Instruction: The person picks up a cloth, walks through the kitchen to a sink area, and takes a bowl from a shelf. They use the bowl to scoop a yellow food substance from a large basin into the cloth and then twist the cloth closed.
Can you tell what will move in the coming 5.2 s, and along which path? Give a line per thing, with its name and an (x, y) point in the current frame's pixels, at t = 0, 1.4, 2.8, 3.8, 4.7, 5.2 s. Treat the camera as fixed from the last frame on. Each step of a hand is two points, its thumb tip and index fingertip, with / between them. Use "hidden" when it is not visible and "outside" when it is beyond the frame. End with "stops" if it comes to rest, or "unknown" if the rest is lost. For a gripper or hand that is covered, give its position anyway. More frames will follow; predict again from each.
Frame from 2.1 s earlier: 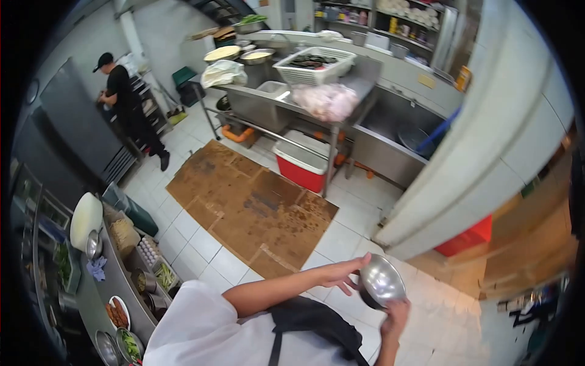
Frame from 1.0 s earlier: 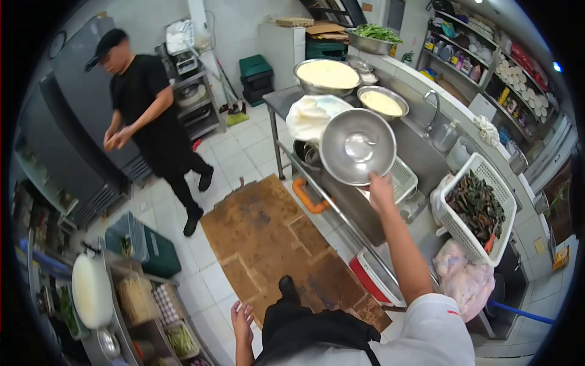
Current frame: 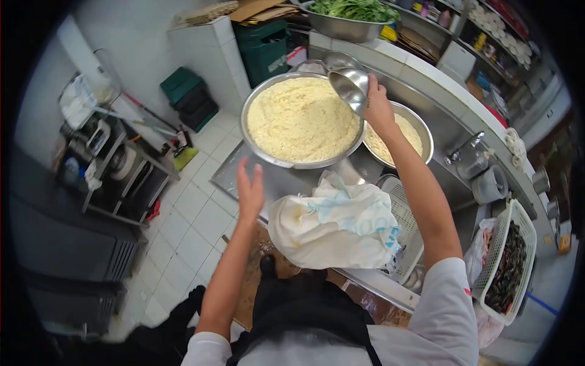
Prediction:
small stainless steel bowl: (350, 90) (316, 109) (348, 112) (342, 245) (336, 190) (323, 189)
white cloth sack with blue print: (334, 224) (334, 224) (334, 224) (323, 209) (282, 230) (271, 233)
left hand: (259, 166)/(247, 156) (261, 115)/(256, 100) (267, 216)/(263, 182) (308, 186)/(306, 173) (246, 221)/(257, 206) (238, 218)/(253, 207)
right hand: (371, 100)/(376, 73) (317, 119)/(321, 122) (350, 140)/(345, 139) (367, 266)/(359, 260) (360, 200)/(367, 175) (354, 214)/(347, 181)

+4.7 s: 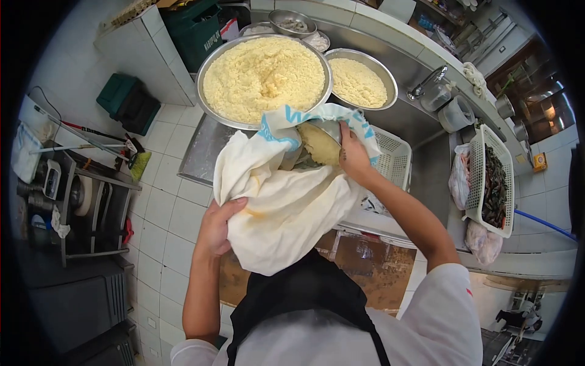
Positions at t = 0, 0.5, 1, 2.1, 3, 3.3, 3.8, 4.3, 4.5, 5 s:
small stainless steel bowl: (320, 142) (311, 142) (333, 47) (289, 59) (352, 162) (303, 156) (296, 150) (331, 46) (292, 28) (241, 33)
white cloth sack with blue print: (285, 197) (266, 203) (263, 196) (280, 181) (282, 181) (273, 189) (265, 187) (258, 186) (258, 184) (260, 179)
left hand: (246, 199)/(249, 179) (235, 199)/(244, 182) (232, 208)/(240, 193) (239, 199)/(244, 184) (250, 172)/(267, 167) (226, 196)/(241, 181) (205, 191)/(225, 177) (216, 193)/(231, 178) unknown
right hand: (347, 147)/(347, 120) (350, 160)/(336, 128) (373, 67)/(376, 32) (301, 67)/(295, 68) (374, 174)/(366, 169) (326, 169)/(328, 151) (331, 167)/(324, 135) (362, 73)/(364, 47) (324, 36)/(322, 10) (271, 34)/(259, 14)

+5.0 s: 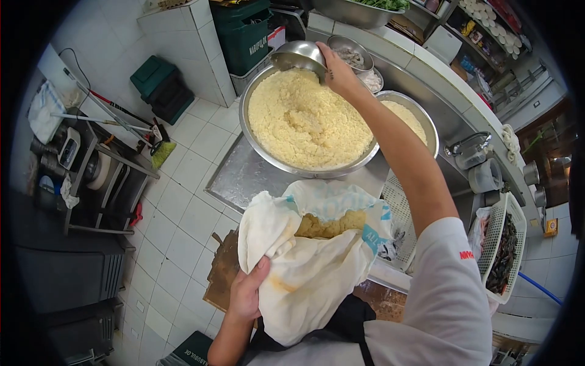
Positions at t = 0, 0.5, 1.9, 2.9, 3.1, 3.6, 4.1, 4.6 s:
small stainless steel bowl: (300, 59) (322, 95) (330, 209) (316, 97) stops
white cloth sack with blue print: (309, 258) hidden (298, 274) (296, 265) (296, 264) (323, 274) (347, 250) (404, 231)
right hand: (332, 68)/(323, 42) (346, 103)/(340, 89) (367, 229)/(363, 197) (336, 113)/(345, 80) (368, 168)/(382, 139) (381, 237)/(380, 225) (395, 279)/(428, 236) (392, 212)/(391, 185)

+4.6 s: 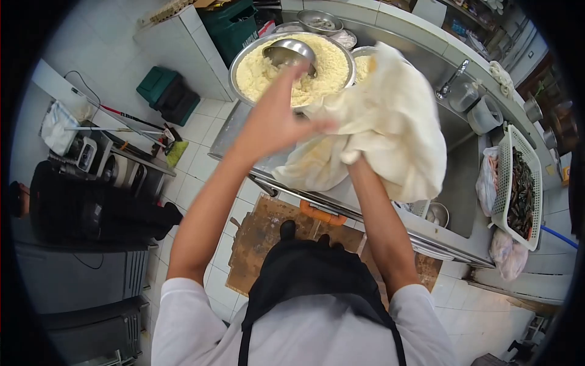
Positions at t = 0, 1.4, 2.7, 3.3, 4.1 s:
white cloth sack with blue print: (379, 133) (347, 121) (301, 179) (283, 151) (302, 168)
left hand: (343, 129)/(317, 76) (298, 96)/(300, 77) (240, 172)/(256, 128) (254, 172)/(220, 138) (272, 161)/(268, 155)
right hand: (355, 109)/(355, 94) (366, 120)/(363, 109) (292, 174)/(314, 107) (267, 149)/(264, 131) (316, 47)/(314, 29)

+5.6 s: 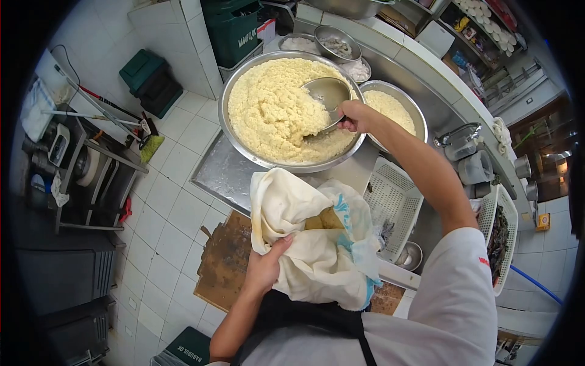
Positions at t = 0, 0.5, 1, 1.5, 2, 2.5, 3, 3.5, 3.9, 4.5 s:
small stainless steel bowl: (324, 104) (365, 113) (369, 239) (354, 207) (353, 204) (346, 192) (355, 91) hidden hidden hidden
white cloth sack with blue print: (313, 240) (319, 232) (305, 233) (306, 240) (314, 233) (278, 231) (288, 234) (310, 222) (328, 244) (343, 195)
left hand: (291, 234)/(285, 219) (292, 217)/(287, 205) (300, 215)/(296, 203) (294, 243)/(289, 218) (294, 247)/(286, 227) (237, 229)/(230, 210) (248, 224)/(243, 206) (279, 174)/(286, 162) (302, 183)/(312, 166) (320, 179)/(337, 165)
right hand: (340, 109)/(338, 114) (384, 133)/(383, 137) (402, 261)/(403, 266) (369, 227)/(362, 230) (380, 221)/(383, 196) (379, 210)/(386, 179) (382, 108)/(390, 90) (354, 94)/(350, 95) (381, 233)/(388, 202) (373, 167)/(374, 160)

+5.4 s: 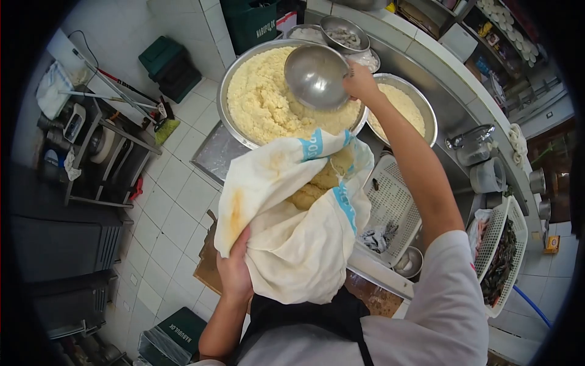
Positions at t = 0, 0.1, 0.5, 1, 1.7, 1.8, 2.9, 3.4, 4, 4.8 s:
small stainless steel bowl: (318, 77) (326, 50) (319, 35) (303, 77) (313, 96) (314, 95) (322, 173) (359, 139) (278, 64) (309, 94)
white cloth sack with blue print: (294, 218) (295, 218) (293, 220) (288, 219) (291, 217) (291, 217) (295, 231) (301, 225) (293, 224) (294, 224)
left hand: (243, 224)/(242, 211) (245, 225)/(244, 211) (255, 233)/(250, 217) (254, 230)/(251, 214) (255, 224)/(253, 208) (254, 224)/(253, 207) (268, 216)/(268, 201) (262, 215)/(264, 200) (262, 243)/(267, 227) (265, 240)/(269, 224)
right hand: (343, 78)/(346, 63) (354, 59)/(355, 39) (342, 43)/(339, 23) (333, 83)/(333, 73) (330, 103)/(325, 101) (333, 103)/(328, 101) (360, 199)/(360, 168) (388, 177)/(411, 141) (313, 68)/(313, 44) (334, 103)/(331, 102)

